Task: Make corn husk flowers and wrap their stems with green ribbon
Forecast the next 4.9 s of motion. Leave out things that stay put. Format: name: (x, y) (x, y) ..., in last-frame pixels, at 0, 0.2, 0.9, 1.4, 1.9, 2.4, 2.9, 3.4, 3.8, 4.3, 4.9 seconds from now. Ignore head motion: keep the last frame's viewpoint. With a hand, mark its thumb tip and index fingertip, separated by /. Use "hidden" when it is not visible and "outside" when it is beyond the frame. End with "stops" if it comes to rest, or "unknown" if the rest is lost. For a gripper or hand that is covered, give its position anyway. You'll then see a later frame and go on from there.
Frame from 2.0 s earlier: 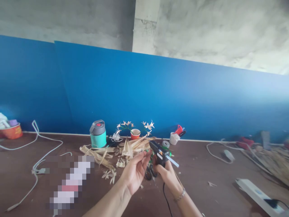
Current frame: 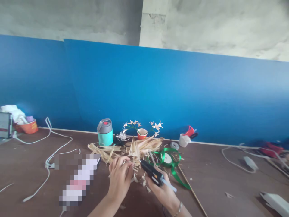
black hot glue gun: (151, 171) (149, 176) (149, 176) (148, 177) (152, 175) (178, 169) (177, 178) (190, 189) stops
left hand: (131, 166)/(133, 166) (132, 166)/(133, 167) (132, 166)/(134, 167) (132, 166)/(134, 168) (132, 167)/(135, 168) (128, 163)/(130, 164) stops

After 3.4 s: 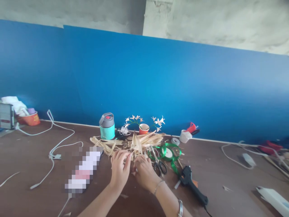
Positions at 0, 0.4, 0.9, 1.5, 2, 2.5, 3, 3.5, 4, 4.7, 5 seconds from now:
small unfinished corn husk flower: (131, 154) (132, 154) (132, 154) (133, 155) (135, 157) (136, 158) (136, 158) (135, 157) (137, 156) stops
left hand: (129, 155)/(131, 156) (129, 156)/(131, 157) (129, 155)/(131, 157) (130, 156)/(131, 158) (132, 159)/(134, 160) (133, 159)/(134, 160) (133, 160)/(135, 161) (132, 159)/(134, 160) (135, 159)/(138, 161) (134, 159)/(135, 158) (133, 159)/(135, 159)
right hand: (136, 173)/(134, 171) (138, 173)/(132, 172) (143, 151)/(142, 152) (143, 154)/(138, 150) (142, 157)/(138, 157) (142, 157)/(139, 158) (143, 158)/(139, 158) (143, 154)/(141, 153) (143, 154)/(141, 155) (144, 152)/(143, 155) (142, 154)/(141, 157)

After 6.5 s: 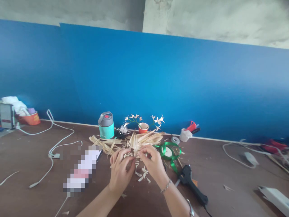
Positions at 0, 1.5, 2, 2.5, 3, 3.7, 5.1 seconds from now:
black hot glue gun: (190, 181) (174, 163) (149, 171) (148, 170) (148, 170) (148, 171) (153, 164)
right hand: (139, 153)/(140, 157) (170, 163)/(171, 164) (151, 171)/(148, 168) (150, 170)/(148, 170) (150, 170)/(148, 170) (150, 169)/(149, 171) (156, 169)/(152, 165)

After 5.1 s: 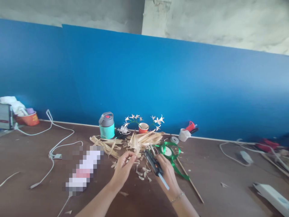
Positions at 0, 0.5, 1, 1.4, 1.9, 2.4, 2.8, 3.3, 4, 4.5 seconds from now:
black hot glue gun: (154, 163) (183, 173) (187, 180) stops
left hand: (135, 155)/(136, 160) (132, 153)/(132, 153) (134, 154)/(134, 156) (134, 154)/(135, 156) (135, 157)/(135, 159) (135, 156)/(136, 158) (136, 156)/(138, 159) (136, 158)/(137, 160) stops
right hand: (156, 168)/(153, 164) (188, 182)/(188, 177) (155, 172)/(151, 174) (145, 175)/(139, 176) (144, 154)/(142, 156) (143, 154)/(142, 156) stops

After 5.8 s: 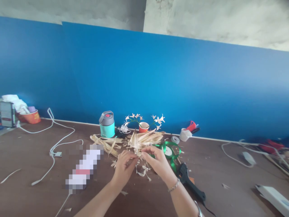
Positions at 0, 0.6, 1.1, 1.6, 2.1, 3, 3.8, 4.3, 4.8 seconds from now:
right hand: (144, 154)/(142, 154) (145, 157)/(143, 156) (145, 157)/(143, 156) (147, 153)/(144, 152) (144, 157)/(142, 159) (144, 163)/(140, 154) (147, 164)/(142, 161) (148, 164)/(141, 161) (147, 164)/(142, 151)

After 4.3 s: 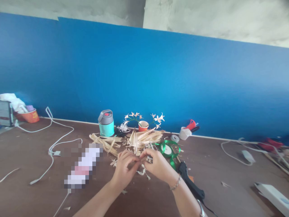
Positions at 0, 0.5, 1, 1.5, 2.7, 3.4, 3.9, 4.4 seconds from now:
black hot glue gun: (186, 178) (186, 178) (186, 178) (186, 178) (186, 178) (186, 178) (184, 173) (188, 167)
small unfinished corn husk flower: (140, 159) (138, 157) (139, 157) (139, 157) (142, 158) (142, 158) (136, 153) (136, 153)
left hand: (139, 160)/(139, 163) (136, 158)/(136, 160) (136, 157)/(136, 160) (134, 157)/(135, 159) (137, 161)/(140, 160) (138, 161)/(141, 164) (134, 155)/(136, 157) (135, 155)/(136, 157)
right hand: (148, 162)/(141, 159) (147, 162)/(142, 150) (149, 160)/(142, 152) (148, 157)/(143, 152) (145, 157)/(144, 149) (148, 154)/(145, 149) (194, 183)/(188, 170) (192, 173)/(192, 170)

